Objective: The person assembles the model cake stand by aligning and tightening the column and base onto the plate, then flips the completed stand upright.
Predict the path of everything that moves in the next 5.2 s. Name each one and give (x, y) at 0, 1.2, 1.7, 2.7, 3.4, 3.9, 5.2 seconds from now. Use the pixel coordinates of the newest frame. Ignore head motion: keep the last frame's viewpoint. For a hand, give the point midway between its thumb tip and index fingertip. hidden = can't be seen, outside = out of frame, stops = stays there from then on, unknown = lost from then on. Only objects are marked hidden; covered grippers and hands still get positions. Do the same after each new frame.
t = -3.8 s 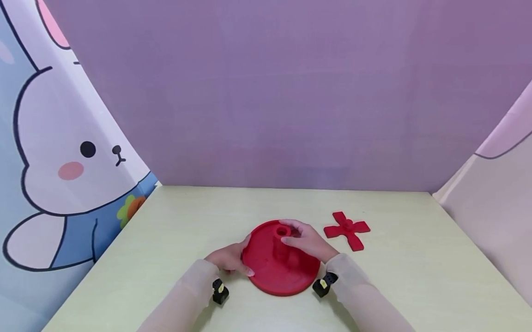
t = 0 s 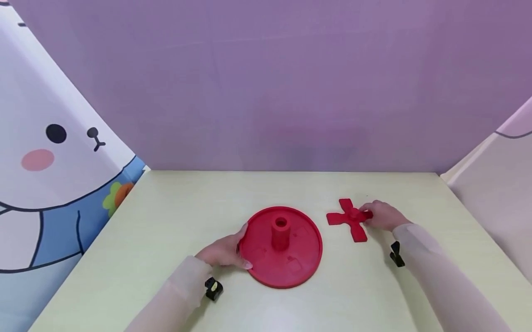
red four-legged cross base: (351, 218) (354, 220) (354, 218) (347, 218) (333, 202) (314, 198) (284, 212)
right hand: (361, 220) (364, 220) (367, 218) (364, 214) (349, 209) (330, 203) (300, 213)

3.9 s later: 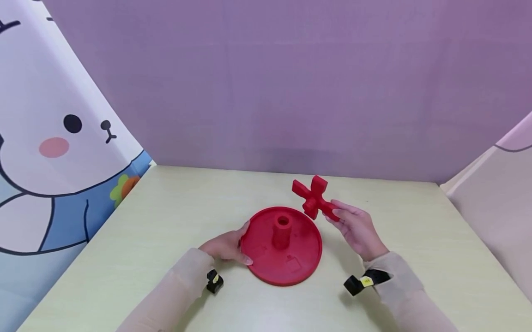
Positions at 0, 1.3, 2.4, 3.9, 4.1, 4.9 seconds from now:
red four-legged cross base: (315, 198) (285, 210) (284, 215) (283, 215) stops
right hand: (330, 204) (301, 213) (298, 227) (282, 213) (281, 215) (277, 221)

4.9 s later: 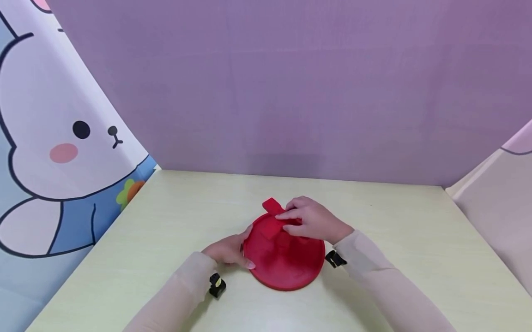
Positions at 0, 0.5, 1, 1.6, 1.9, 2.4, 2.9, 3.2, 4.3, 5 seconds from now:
right hand: (279, 225) (289, 220) (294, 224) (294, 215) (294, 219) (295, 224) (294, 208) (292, 212) (300, 209) (297, 218)

